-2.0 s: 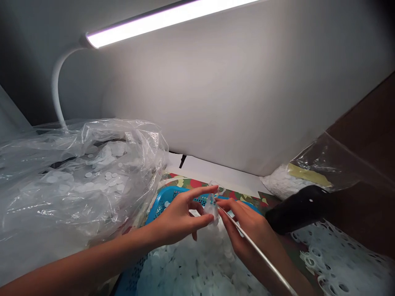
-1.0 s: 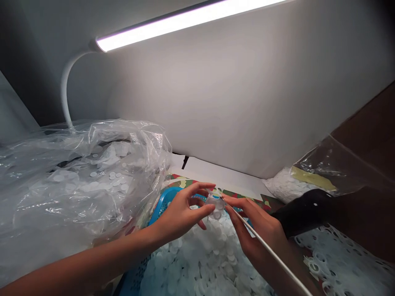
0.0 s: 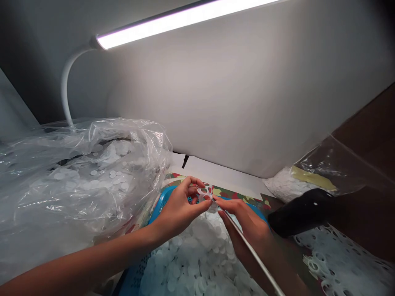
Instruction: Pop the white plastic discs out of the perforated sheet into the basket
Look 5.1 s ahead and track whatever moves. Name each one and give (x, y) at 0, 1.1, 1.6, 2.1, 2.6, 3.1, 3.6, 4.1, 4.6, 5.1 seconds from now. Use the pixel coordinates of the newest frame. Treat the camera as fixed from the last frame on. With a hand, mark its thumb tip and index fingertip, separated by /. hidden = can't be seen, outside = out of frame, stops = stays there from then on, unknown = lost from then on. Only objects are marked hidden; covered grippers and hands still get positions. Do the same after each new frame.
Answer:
white-handled craft knife: (253, 252) (276, 243) (262, 247) (255, 250) (257, 248) (256, 252) (261, 251) (289, 234) (269, 241) (264, 249)
left hand: (213, 199)/(206, 190) (208, 190)/(205, 186) (208, 186)/(206, 192) (214, 191)/(210, 196) (213, 189)/(210, 197) (217, 199)/(209, 194) (216, 200)/(207, 194) (216, 202)/(210, 194) (217, 202)/(208, 186) (216, 202)/(207, 186)
right hand: (224, 213)/(213, 206) (232, 206)/(226, 202) (222, 214)/(216, 209) (220, 212)/(214, 207) (220, 213)/(213, 209) (223, 211)/(213, 204) (228, 208)/(217, 201) (255, 197)/(254, 187) (228, 210)/(221, 206) (223, 212)/(215, 206)

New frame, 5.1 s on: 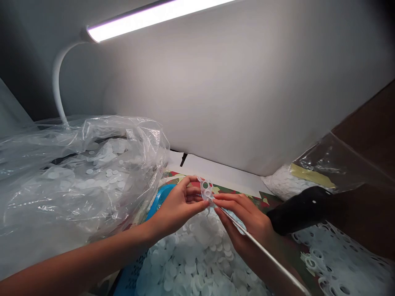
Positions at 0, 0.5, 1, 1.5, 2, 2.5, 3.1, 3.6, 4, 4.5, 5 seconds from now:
white-handled craft knife: (262, 248) (253, 245) (258, 246) (275, 241) (285, 233) (324, 212) (295, 230) (282, 236) (274, 235) (260, 254) (265, 247)
perforated white plastic sheet: (207, 193) (208, 194) (211, 197) (213, 200) (212, 203) (212, 204) (216, 198) (213, 201) (212, 201) (211, 203) (215, 199)
thin white plastic scrap strip: hidden hidden hidden (225, 188) (227, 190) (269, 185) hidden hidden hidden hidden hidden
left hand: (213, 201)/(205, 185) (214, 209)/(209, 186) (213, 209)/(209, 186) (212, 209)/(208, 190) (212, 210)/(217, 209) (211, 210)/(219, 201) (213, 208)/(220, 198) (214, 208)/(219, 199) (213, 208)/(220, 198) (208, 211)/(220, 199) (208, 209)/(219, 192)
right hand: (220, 211)/(212, 205) (215, 213)/(206, 209) (224, 206)/(215, 196) (239, 198)/(232, 189) (247, 194)/(240, 189) (274, 187)/(270, 185) (240, 208)/(231, 205) (229, 215)/(221, 209) (225, 215)/(216, 209) (220, 217)/(210, 212) (230, 209)/(220, 200)

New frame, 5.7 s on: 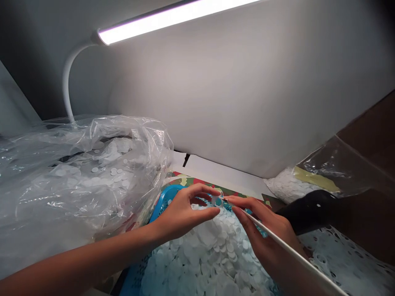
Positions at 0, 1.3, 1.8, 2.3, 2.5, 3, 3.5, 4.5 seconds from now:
white-handled craft knife: (285, 246) (306, 232) (280, 234) (274, 233) (274, 235) (274, 237) (271, 241) (267, 244)
left hand: (220, 209)/(222, 196) (215, 202)/(215, 196) (215, 202)/(216, 195) (214, 203)/(216, 194) (215, 201)/(217, 194) (215, 202)/(217, 194) (215, 202)/(215, 194) (214, 206)/(214, 198)
right hand: (237, 210)/(228, 204) (245, 206)/(236, 204) (230, 208)/(223, 207) (229, 211)/(220, 209) (227, 211)/(219, 208) (228, 210)/(220, 208) (226, 212)/(219, 208) (224, 213)/(217, 212)

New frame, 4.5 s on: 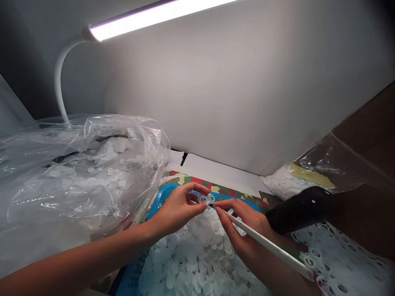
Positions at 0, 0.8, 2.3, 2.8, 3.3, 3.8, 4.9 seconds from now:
white-handled craft knife: (262, 241) (252, 240) (250, 236) (250, 240) (254, 246) (262, 250) (264, 253)
perforated white plastic sheet: (207, 200) (206, 206) (205, 216) (205, 217) (205, 208) (206, 204) (208, 194)
left hand: (210, 205)/(210, 196) (208, 212)/(211, 205) (204, 225)/(210, 220) (206, 224)/(212, 219) (209, 214)/(212, 207) (209, 208)/(209, 201) (215, 202)/(205, 195)
right hand: (220, 211)/(214, 210) (215, 216)/(210, 220) (217, 220)/(217, 228) (215, 222)/(217, 232) (216, 216)/(214, 223) (221, 208)/(212, 207) (219, 212)/(213, 203)

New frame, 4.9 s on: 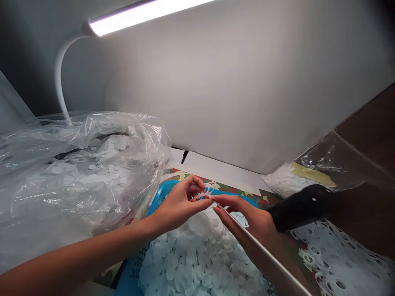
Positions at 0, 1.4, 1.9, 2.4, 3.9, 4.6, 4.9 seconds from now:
white-handled craft knife: (264, 249) (301, 226) (315, 244) hidden outside outside outside
left hand: (215, 199)/(205, 192) (212, 197)/(210, 190) (198, 186)/(199, 183) (188, 219)/(200, 209) (180, 167)/(196, 176) (186, 167)/(216, 174) (185, 168)/(214, 174)
right hand: (220, 209)/(214, 200) (246, 203)/(244, 215) (260, 215)/(240, 227) unknown

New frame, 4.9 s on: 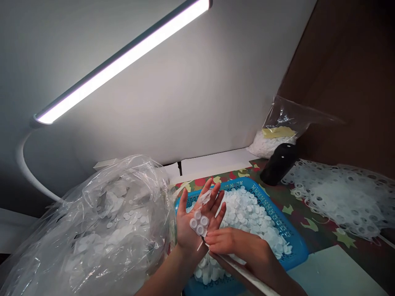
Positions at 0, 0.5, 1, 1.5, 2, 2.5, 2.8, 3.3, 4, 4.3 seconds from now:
white-handled craft knife: (247, 275) (248, 282) (309, 236) (269, 255) (276, 256) (285, 256) (280, 260) (274, 261) (257, 256) (272, 256)
small plastic sheet piece with discs: (199, 220) (200, 219) (241, 191) (229, 210) (228, 210) stops
left hand: (189, 189)/(212, 181) (193, 191)/(210, 183) (213, 193)/(215, 189) (233, 217)/(237, 220) (232, 214)/(228, 224) (228, 214)/(224, 219) (227, 218)/(228, 220) (227, 215)/(229, 218) (223, 214)/(225, 216) (222, 213)/(223, 214)
right hand: (215, 257)/(208, 255) (211, 253)/(202, 247) (263, 200)/(257, 198) (239, 224)/(232, 215) (241, 229)/(235, 221) (241, 226)/(234, 216) (240, 229)/(230, 219) (240, 228)/(229, 215) (234, 225)/(224, 213) (235, 219)/(227, 213)

